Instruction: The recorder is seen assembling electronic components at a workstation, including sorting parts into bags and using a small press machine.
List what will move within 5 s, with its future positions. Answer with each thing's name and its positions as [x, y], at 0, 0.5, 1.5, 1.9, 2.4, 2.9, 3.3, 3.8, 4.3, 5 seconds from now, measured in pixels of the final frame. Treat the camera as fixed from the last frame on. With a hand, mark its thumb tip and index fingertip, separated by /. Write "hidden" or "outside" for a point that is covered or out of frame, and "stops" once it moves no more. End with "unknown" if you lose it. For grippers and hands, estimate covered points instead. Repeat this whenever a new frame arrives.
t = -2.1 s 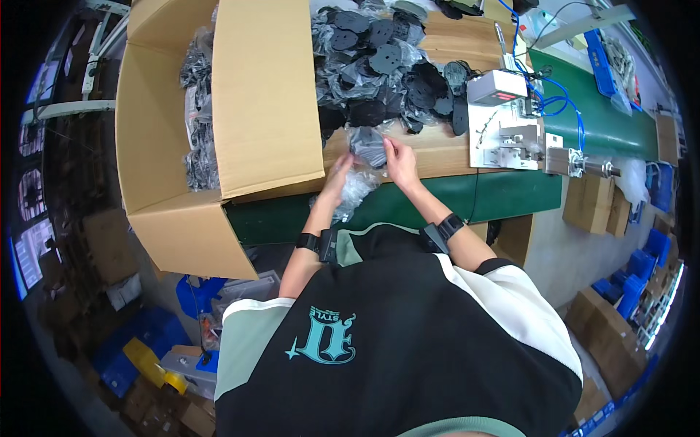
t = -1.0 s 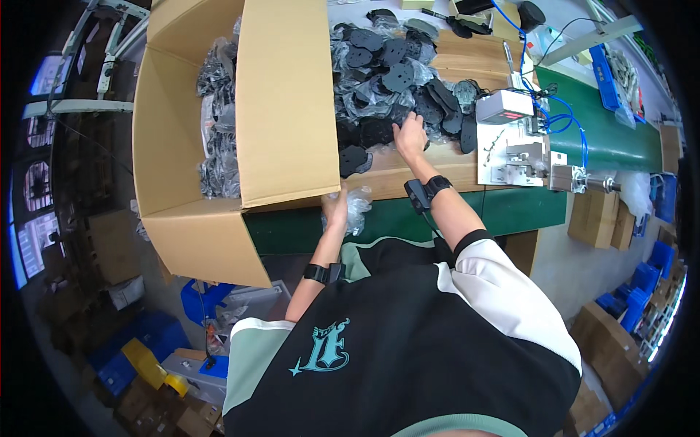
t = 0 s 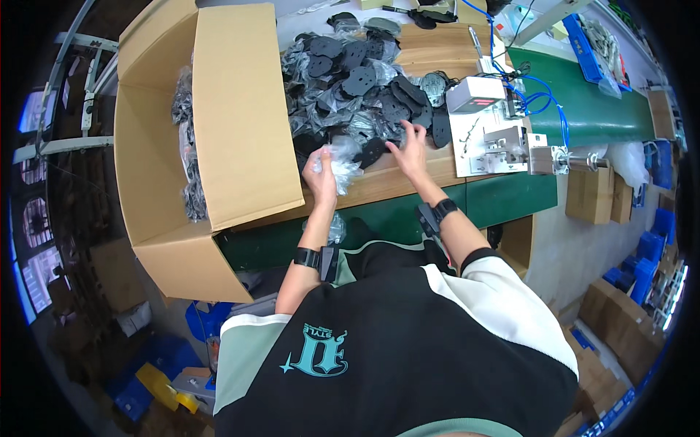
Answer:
bunch of crumpled clear plastic bags: [342, 165] [360, 195] [338, 168] [366, 183] [357, 193] [376, 169] [374, 167] [385, 153] [403, 157] [343, 199]
small clear plastic bag: [394, 133] [412, 129] [392, 162] [405, 153] hidden hidden hidden hidden hidden hidden
small clear plastic bag: hidden hidden hidden hidden hidden [401, 113] [407, 145] [423, 140] [431, 171] [367, 147]
left hand: [324, 148]/[329, 149] [351, 181]/[343, 167] [321, 155]/[324, 162] [356, 169]/[350, 162] [350, 172]/[350, 171] [374, 146]/[359, 150] [370, 144]/[361, 145] [377, 133]/[377, 133] [391, 137]/[389, 139] [328, 179]/[334, 190]
right hand: [394, 139]/[407, 123] [432, 120]/[429, 119] [401, 130]/[397, 137] [425, 147]/[432, 150] [371, 143]/[391, 120] [406, 123]/[410, 121] [416, 152]/[416, 131] [435, 125]/[437, 133] [441, 162]/[439, 154] [367, 151]/[376, 144]

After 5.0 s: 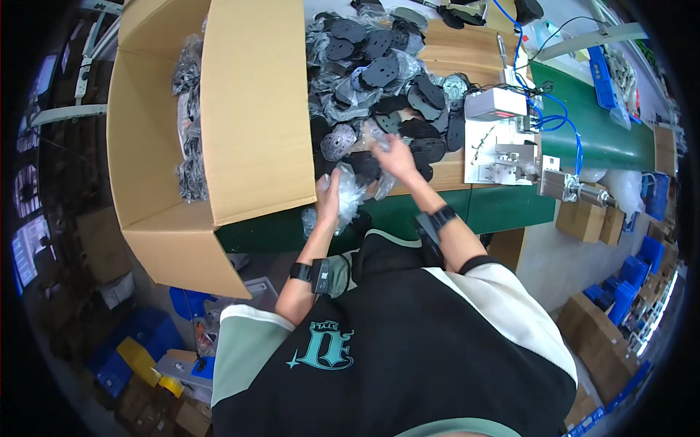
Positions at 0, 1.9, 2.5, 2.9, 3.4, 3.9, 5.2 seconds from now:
bunch of crumpled clear plastic bags: [347, 192] [332, 167] [325, 111] [314, 122] [332, 156] [336, 118] [350, 156]
small clear plastic bag: hidden [374, 114] [398, 109] [407, 145] [354, 138] [384, 148] hidden
left hand: [334, 170]/[338, 181] [351, 161]/[343, 154] [329, 111]/[314, 107] [326, 122]/[306, 116] [324, 136]/[331, 130] [340, 106]/[332, 105] [352, 150]/[350, 140]
right hand: [376, 144]/[385, 138] [374, 127]/[371, 125] [397, 117]/[400, 119] [422, 140]/[424, 130] [373, 128]/[374, 124] [395, 148]/[404, 146] [396, 86]/[408, 81]

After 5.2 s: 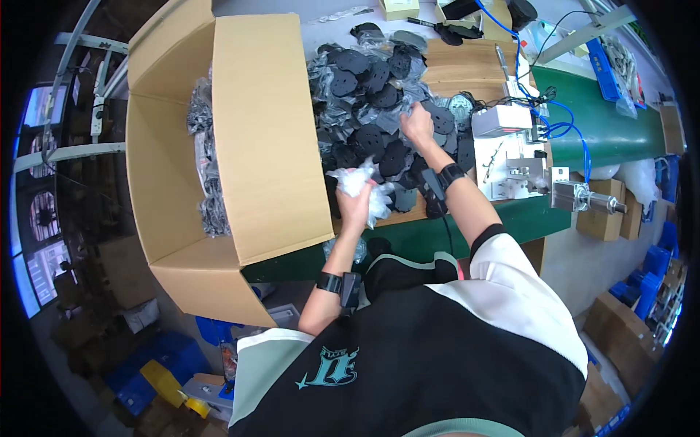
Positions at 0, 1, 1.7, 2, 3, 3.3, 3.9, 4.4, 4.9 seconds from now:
bunch of crumpled clear plastic bags: [364, 188] [350, 195] [336, 239] [346, 224] [365, 183] [342, 201] [344, 226] [342, 224] [360, 185]
small clear plastic bag: [412, 98] [355, 177] hidden hidden hidden hidden hidden hidden hidden
small clear plastic bag: hidden hidden [313, 153] [362, 129] [373, 149] hidden hidden hidden hidden
small clear plastic bag: hidden hidden hidden hidden hidden hidden [308, 86] [316, 117] [414, 132]
left hand: [366, 182]/[363, 172] [349, 195]/[342, 185] [321, 223]/[317, 211] [335, 202]/[328, 188] [374, 173]/[361, 158] [330, 189]/[328, 182] [330, 217]/[329, 210] [325, 211]/[321, 202] [344, 161]/[352, 161]
right hand: [404, 113]/[414, 107] [369, 167]/[364, 171] [322, 161]/[314, 145] [371, 134]/[366, 126] [370, 158]/[374, 149] [332, 142]/[336, 138] [299, 116]/[301, 112] [325, 105]/[326, 103] [400, 124]/[395, 127]

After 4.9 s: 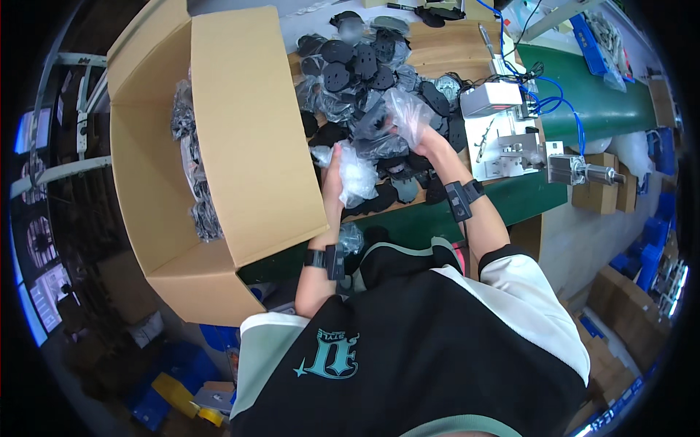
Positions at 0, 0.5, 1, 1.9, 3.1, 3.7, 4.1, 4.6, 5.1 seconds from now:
bunch of crumpled clear plastic bags: [353, 173] [368, 180] [363, 171] [368, 172] [351, 211] [349, 211] [357, 214] [353, 219] [346, 217]
small clear plastic bag: [405, 115] [424, 120] [417, 117] [423, 120] hidden hidden hidden hidden hidden
small clear plastic bag: hidden hidden hidden hidden [307, 40] [307, 40] [309, 41] [296, 49] [320, 105]
left hand: [335, 150]/[344, 150] [366, 154]/[368, 153] [351, 151]/[357, 149] [363, 149]/[365, 152] [333, 205]/[334, 198] [334, 218]/[336, 210] [333, 239]/[334, 232] [329, 235]/[332, 228] [329, 202]/[329, 191]
right hand: [390, 108]/[385, 111] [411, 108]/[400, 110] [415, 107]/[417, 110] [412, 117]/[400, 117] [306, 86]/[297, 66] [306, 81]/[306, 78] [305, 26]/[306, 19] [294, 58]/[298, 44] [326, 88]/[334, 93]

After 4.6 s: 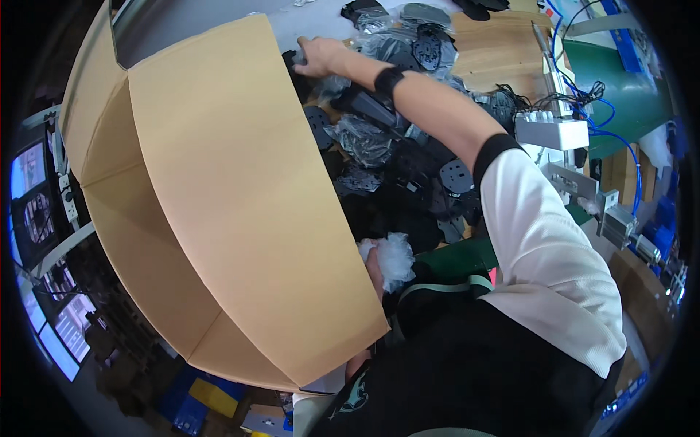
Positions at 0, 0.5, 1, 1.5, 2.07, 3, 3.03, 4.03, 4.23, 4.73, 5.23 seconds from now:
bunch of crumpled clear plastic bags: [392, 258] [386, 262] [381, 235] [370, 233] [365, 230] [383, 239] [382, 238] [381, 222] [383, 223] [392, 242] [394, 231]
small clear plastic bag: [300, 59] [354, 162] [370, 192] hidden hidden hidden hidden hidden hidden hidden hidden
small clear plastic bag: hidden hidden hidden [344, 134] [339, 125] [352, 117] [352, 117] hidden hidden hidden hidden
small clear plastic bag: hidden hidden hidden hidden hidden hidden hidden hidden hidden [366, 129] [391, 112]
left hand: [368, 278]/[370, 269] [366, 249]/[365, 235] [366, 227]/[353, 209] [362, 227]/[342, 220] [361, 231]/[340, 221] [382, 229]/[362, 219] [383, 228]/[362, 217] [382, 225]/[362, 217] [373, 227]/[347, 219] [381, 244]/[357, 233] [385, 236]/[349, 224]
right hand: [298, 70]/[300, 49] [357, 130]/[366, 132] [374, 161]/[377, 156] [343, 131]/[343, 128] [374, 113]/[373, 110] [348, 159]/[332, 135] [347, 158]/[335, 137] [394, 177]/[384, 176] [385, 127]/[389, 116] [371, 135]/[372, 117] [398, 120]/[409, 114]

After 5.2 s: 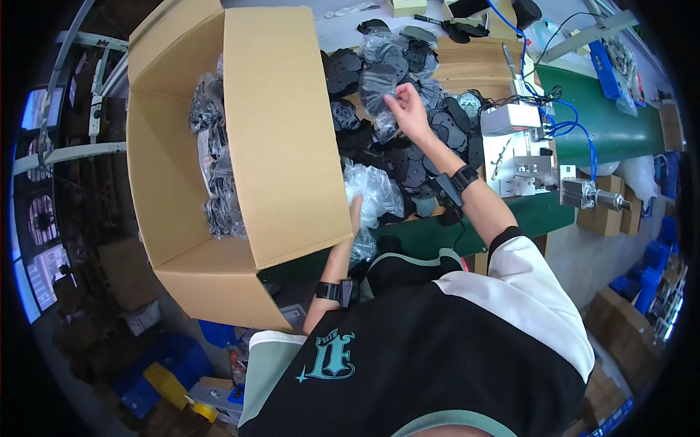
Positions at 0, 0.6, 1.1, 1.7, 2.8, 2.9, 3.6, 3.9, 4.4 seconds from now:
bunch of crumpled clear plastic bags: [371, 193] [370, 206] [372, 211] [378, 215] [377, 256] [379, 256] [377, 241] [377, 234] [371, 258]
small clear plastic bag: [378, 92] [388, 121] [362, 103] [362, 106] [351, 123] [351, 121] [376, 199] [396, 219] hidden
left hand: [362, 194]/[333, 184] [352, 205]/[339, 198] [355, 213]/[340, 205] [363, 216]/[349, 207] [365, 247]/[365, 232] [367, 249]/[367, 234] [363, 235]/[357, 214] [367, 232]/[363, 219] [355, 255]/[357, 245]
right hand: [383, 97]/[392, 95] [394, 105]/[395, 108] [368, 103]/[374, 98] [370, 103]/[366, 90] [366, 124]/[371, 120] [366, 124]/[369, 119] [380, 198]/[373, 198] [398, 207]/[394, 208] [377, 138]/[364, 125]

